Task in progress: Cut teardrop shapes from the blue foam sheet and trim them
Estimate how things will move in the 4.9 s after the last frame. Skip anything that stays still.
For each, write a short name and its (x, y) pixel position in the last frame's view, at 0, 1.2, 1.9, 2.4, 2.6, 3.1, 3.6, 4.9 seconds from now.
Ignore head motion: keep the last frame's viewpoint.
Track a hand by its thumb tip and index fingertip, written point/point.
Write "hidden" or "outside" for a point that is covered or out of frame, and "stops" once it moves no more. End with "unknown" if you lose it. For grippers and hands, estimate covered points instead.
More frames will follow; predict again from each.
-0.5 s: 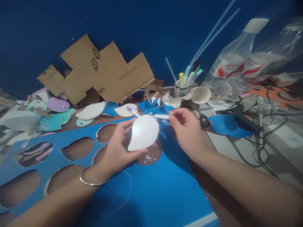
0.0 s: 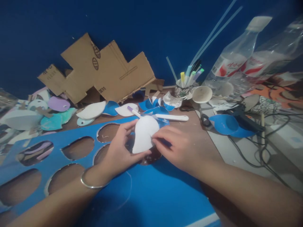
white teardrop foam piece: (145, 134) (148, 137) (145, 132) (139, 125) (138, 127) (133, 138) (124, 135) (121, 129)
white utility knife: (172, 117) (172, 117) (172, 117) (172, 117) (172, 117) (172, 117) (172, 117) (164, 119)
left hand: (148, 152)/(138, 121) (152, 155)/(142, 124) (149, 150)/(137, 121) (143, 140)/(130, 115) (141, 141)/(132, 114) (122, 146)/(135, 120) (104, 128)/(131, 120) (102, 119)/(129, 115)
right hand: (158, 139)/(154, 140) (159, 141)/(158, 145) (169, 125)/(169, 127) (172, 130)/(165, 132) (165, 131)/(162, 131) (156, 135)/(154, 134) (166, 122)/(165, 115) (173, 124)/(165, 111)

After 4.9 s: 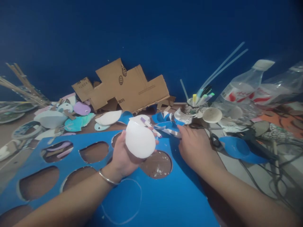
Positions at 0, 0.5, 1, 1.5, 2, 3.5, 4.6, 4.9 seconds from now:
white teardrop foam piece: (140, 139) (139, 138) (136, 142) (138, 144) (138, 144) (144, 153) stops
white utility knife: (175, 133) (177, 128) (162, 152) (162, 153) (164, 150) (167, 139) stops
left hand: (126, 128)/(148, 127) (125, 126)/(147, 128) (126, 127)/(148, 131) (128, 128)/(149, 134) (129, 127)/(151, 134) (143, 132)/(160, 152) stops
right hand: (184, 139)/(177, 126) (181, 136)/(177, 129) (170, 151)/(163, 146) (170, 151)/(163, 146) (172, 148)/(165, 144) (174, 144)/(168, 135) stops

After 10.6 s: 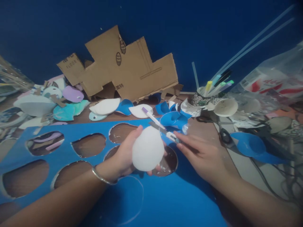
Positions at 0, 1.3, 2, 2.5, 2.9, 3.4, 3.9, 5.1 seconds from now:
left hand: (144, 124)/(166, 145) (143, 124)/(166, 144) (142, 126)/(165, 143) (141, 127)/(164, 143) (140, 126)/(162, 140) (140, 126)/(161, 138) (141, 126)/(163, 140) (135, 127)/(157, 134)

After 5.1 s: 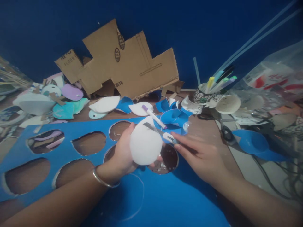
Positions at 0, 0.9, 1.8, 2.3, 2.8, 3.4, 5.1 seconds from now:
white teardrop foam piece: (146, 143) (147, 142) (165, 158) (163, 157) (157, 147) (147, 138) (82, 111)
white utility knife: (169, 138) (178, 126) (188, 134) stops
left hand: (135, 124)/(157, 132) (136, 123)/(158, 132) (159, 137)/(175, 154) (156, 136)/(170, 147) (145, 125)/(159, 133) (136, 119)/(155, 123) (84, 98)/(86, 93)
right hand: (178, 144)/(171, 134) (183, 136)/(179, 123) (176, 151)/(174, 152) (173, 155)/(174, 159) (167, 169)/(168, 172) (199, 127)/(196, 117) (223, 129)/(223, 123)

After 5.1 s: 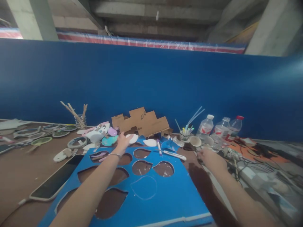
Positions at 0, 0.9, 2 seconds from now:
left hand: (130, 133)/(129, 131) (166, 152)/(165, 142) (163, 151)/(166, 145)
right hand: (196, 151)/(197, 148) (190, 140)/(172, 138) (188, 160)/(185, 159)

